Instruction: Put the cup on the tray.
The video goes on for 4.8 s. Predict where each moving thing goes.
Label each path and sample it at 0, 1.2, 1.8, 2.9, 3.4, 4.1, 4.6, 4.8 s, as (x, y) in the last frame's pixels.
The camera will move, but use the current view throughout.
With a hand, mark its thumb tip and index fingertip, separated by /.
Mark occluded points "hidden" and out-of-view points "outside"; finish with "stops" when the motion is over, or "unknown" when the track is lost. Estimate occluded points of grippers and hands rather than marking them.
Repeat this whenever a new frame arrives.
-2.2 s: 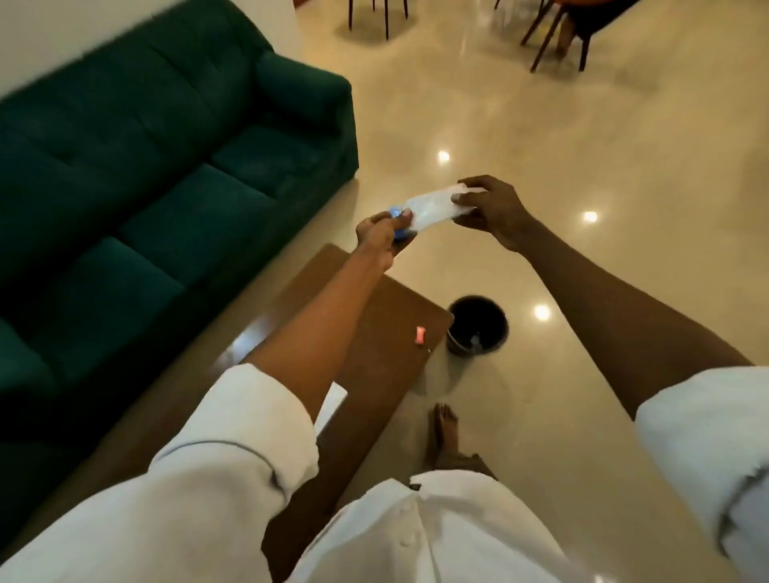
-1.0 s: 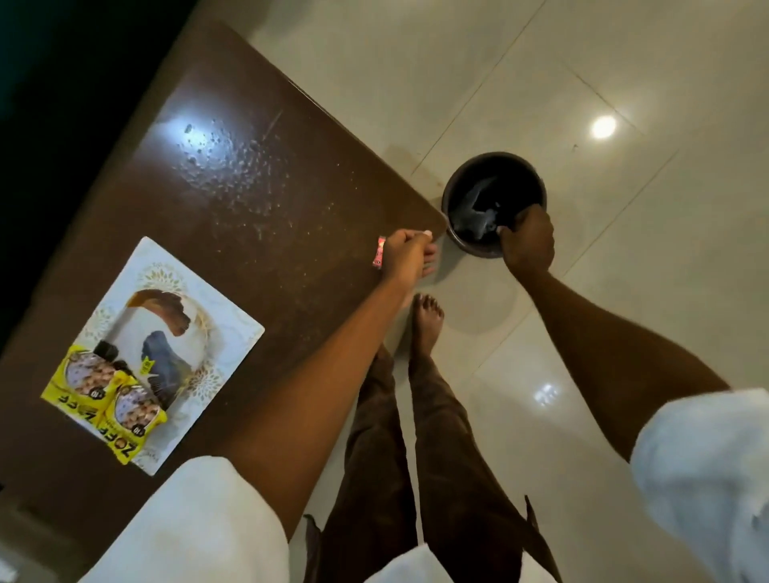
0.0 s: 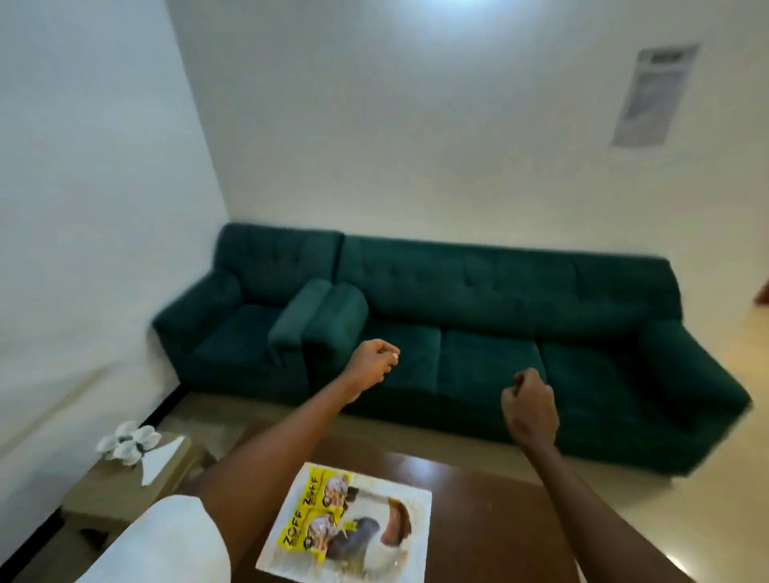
small white cup: (126, 452) (126, 452) (126, 452) (127, 437) (141, 319) (265, 180) (299, 243) (319, 301)
small white cup: (145, 438) (145, 438) (145, 438) (137, 431) (158, 313) (282, 180) (319, 244) (337, 304)
left hand: (393, 365)/(396, 362) (83, 300)/(76, 277) (77, 397)/(63, 398) (135, 433)/(119, 432) (155, 325)/(146, 314) (291, 195)/(292, 174) (326, 244)/(330, 232) (339, 308)/(342, 295)
right hand: (513, 394)/(516, 388) (141, 278)/(167, 240) (98, 388)/(107, 364) (134, 439)/(131, 425) (154, 325)/(164, 306) (282, 190)/(311, 176) (321, 246)/(351, 234) (335, 307)/(361, 299)

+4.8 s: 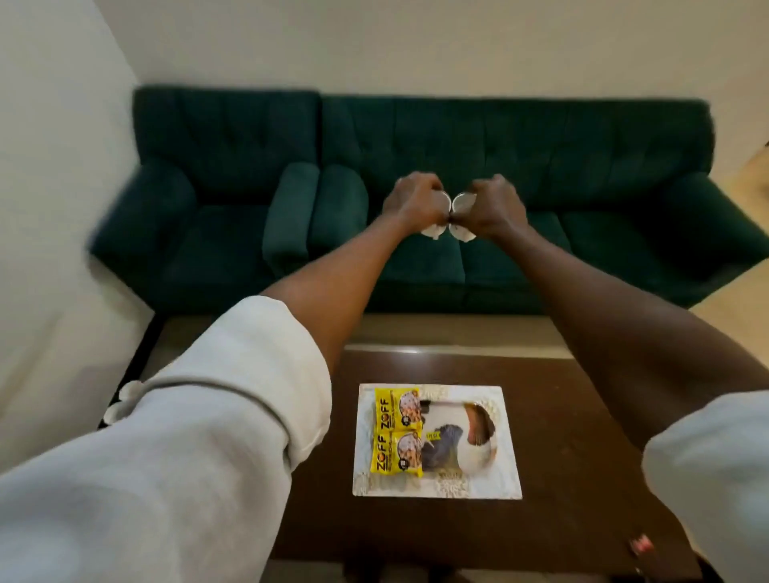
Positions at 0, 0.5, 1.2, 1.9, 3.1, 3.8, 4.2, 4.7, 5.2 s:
small white cup: (437, 216) (443, 396) (434, 406) stops
small white cup: (463, 216) (458, 396) (445, 406) (454, 410) stops
small white cup: (117, 414) (117, 414) (117, 414) (117, 414) (117, 414) (117, 414) (109, 390) (100, 359) (87, 318)
small white cup: (131, 391) (131, 391) (131, 391) (131, 391) (131, 391) (131, 391) (131, 391) (133, 398) (106, 307)
left hand: (449, 219)/(441, 197) (449, 412)/(439, 391) (437, 419)/(430, 397) (367, 298)/(346, 266) outside (116, 418)/(85, 417) (126, 405)/(94, 403) (133, 401)/(115, 400) (90, 315)/(68, 307)
right hand: (440, 218)/(467, 199) (449, 410)/(461, 391) (439, 416)/(450, 397) (398, 287)/(404, 243) outside (130, 408)/(116, 381) (129, 411)/(108, 387) (133, 405)/(118, 391) (92, 323)/(89, 301)

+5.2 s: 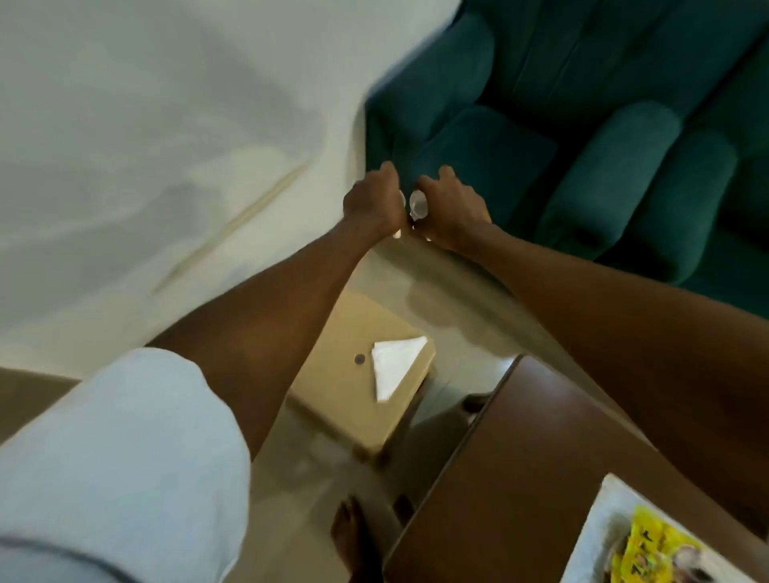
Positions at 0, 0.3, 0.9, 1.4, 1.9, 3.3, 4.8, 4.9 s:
small white cup: (400, 213) (698, 35) hidden hidden hidden outside hidden hidden
small white cup: (418, 207) outside hidden hidden outside outside hidden hidden
left hand: (408, 212)/(391, 186) (763, 33)/outside unknown
right hand: (409, 225)/(418, 191) outside unknown

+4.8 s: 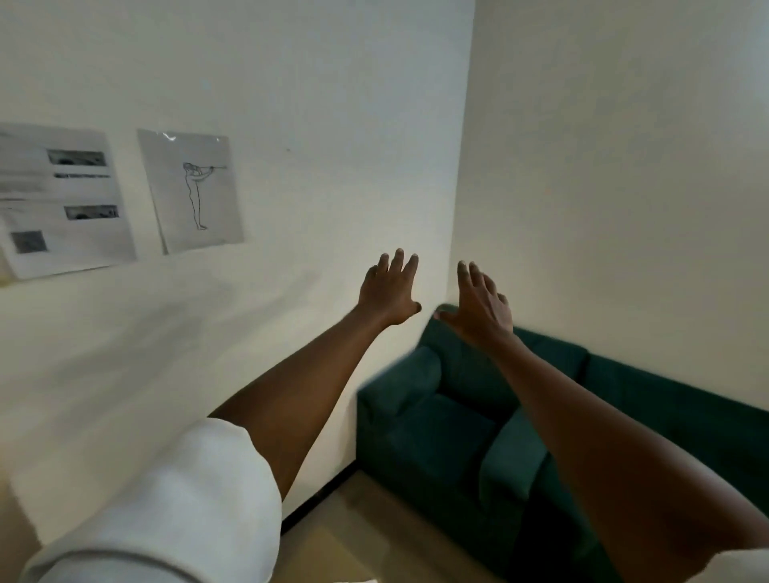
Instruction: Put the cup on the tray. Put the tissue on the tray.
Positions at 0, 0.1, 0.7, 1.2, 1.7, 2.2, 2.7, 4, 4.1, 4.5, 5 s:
folded white tissue: outside outside outside outside outside (429, 487) (705, 359) outside outside outside outside
left hand: (419, 305)/(410, 254) (395, 315)/(385, 270) (352, 524)/(345, 503) outside/(341, 577) (351, 582)/(342, 571) (424, 475)/(419, 467) (701, 361)/(688, 349) outside outside outside outside
right hand: (436, 313)/(469, 260) (414, 325)/(442, 279) (355, 516)/(374, 491) outside outside/(366, 581) (431, 477)/(439, 476) (749, 358)/(755, 355) outside outside outside outside

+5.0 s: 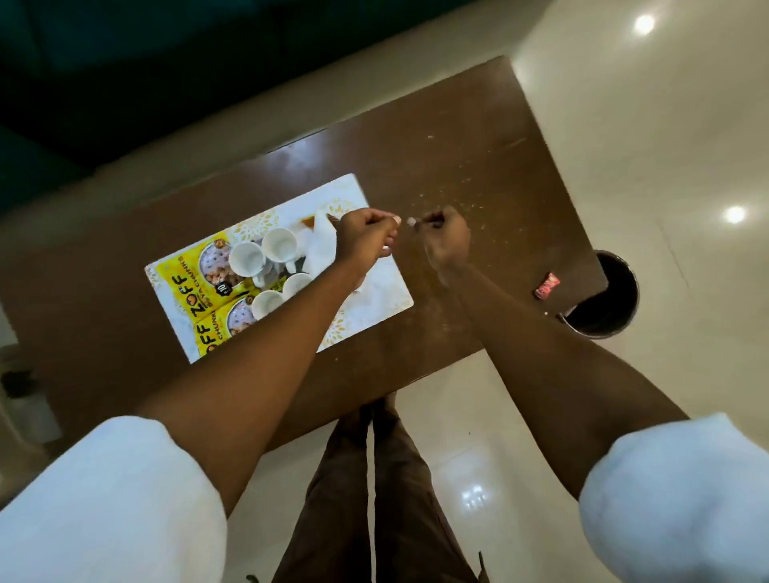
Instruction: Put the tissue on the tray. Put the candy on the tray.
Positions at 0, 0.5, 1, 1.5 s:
red wrapped candy: (547, 286) (547, 286) (553, 281) (448, 252)
left hand: (392, 221)/(395, 225) (537, 270)/(537, 273) (547, 291)/(546, 284) (444, 260)/(441, 253)
right hand: (411, 218)/(425, 222) (564, 286)/(572, 280) (558, 294)/(563, 285) (461, 260)/(455, 250)

